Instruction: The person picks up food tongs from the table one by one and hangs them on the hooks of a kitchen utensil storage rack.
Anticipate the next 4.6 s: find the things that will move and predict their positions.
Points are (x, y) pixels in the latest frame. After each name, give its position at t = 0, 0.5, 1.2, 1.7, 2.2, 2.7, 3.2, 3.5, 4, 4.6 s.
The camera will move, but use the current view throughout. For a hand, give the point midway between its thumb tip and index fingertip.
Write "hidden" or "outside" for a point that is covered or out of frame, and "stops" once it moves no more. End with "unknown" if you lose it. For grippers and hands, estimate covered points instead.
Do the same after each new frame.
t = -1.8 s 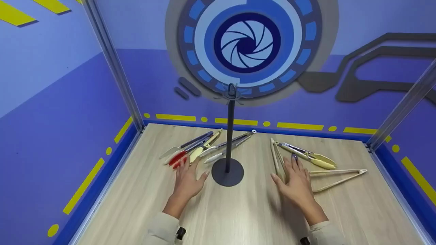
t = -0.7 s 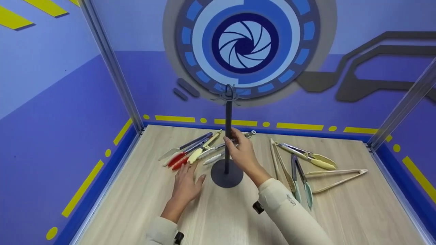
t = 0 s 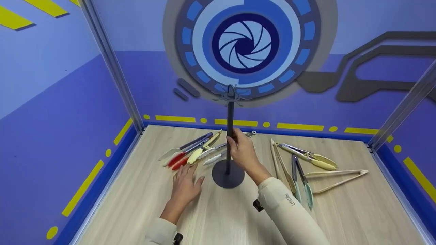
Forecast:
black utensil rack with hooks: (230, 137) (243, 139) (266, 142) (270, 143) stops
left hand: (202, 173) (203, 173) (203, 175) (201, 176) (205, 176) (204, 177) (205, 178) (206, 178) (207, 179) (215, 170)
right hand: (230, 137) (243, 139) (266, 142) (269, 143) (276, 135) (306, 106) (297, 93) (279, 93) (277, 99) (279, 100)

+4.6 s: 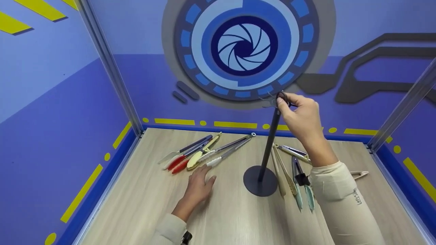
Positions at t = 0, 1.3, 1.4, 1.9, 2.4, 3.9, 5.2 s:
steel tongs with white tips: (229, 149) (232, 147) (231, 146) (231, 146) (232, 147) (226, 134) (235, 132)
left hand: (216, 173) (225, 156) (224, 157) (224, 157) (223, 159) (218, 157) (229, 155)

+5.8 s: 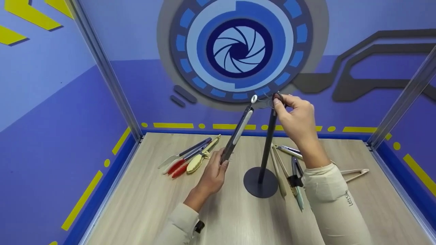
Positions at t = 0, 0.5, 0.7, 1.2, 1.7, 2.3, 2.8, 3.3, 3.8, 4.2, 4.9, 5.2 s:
steel tongs with white tips: (238, 133) (243, 135) (243, 135) (244, 135) (248, 137) (250, 139) (250, 137) (248, 138) (248, 138) (258, 138) stops
left hand: (230, 157) (235, 159) (238, 159) (240, 160) (243, 160) (246, 163) (245, 162) (243, 159) (245, 160) (242, 162) (220, 175) (218, 178)

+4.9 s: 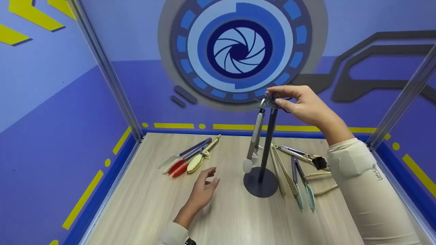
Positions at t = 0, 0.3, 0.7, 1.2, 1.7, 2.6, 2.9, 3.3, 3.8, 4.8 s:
left hand: (220, 174) (218, 178) (217, 178) (217, 179) (216, 181) (214, 181) (214, 179) (207, 170) (203, 164) (205, 163)

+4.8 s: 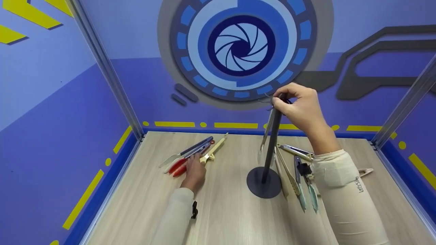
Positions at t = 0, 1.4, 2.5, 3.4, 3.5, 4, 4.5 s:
steel tongs with pale yellow tips: (211, 152) (217, 156) (217, 150) (226, 133) (227, 133) (237, 131) (242, 128)
left hand: (206, 162) (210, 169) (209, 167) (221, 155) (223, 154) (230, 155) (235, 152)

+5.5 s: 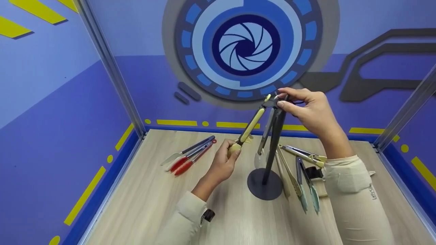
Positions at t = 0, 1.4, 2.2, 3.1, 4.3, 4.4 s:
steel tongs with pale yellow tips: (249, 127) (264, 132) (264, 132) (269, 130) stops
left hand: (241, 151) (261, 157) (261, 158) (251, 157) (229, 167) (228, 168)

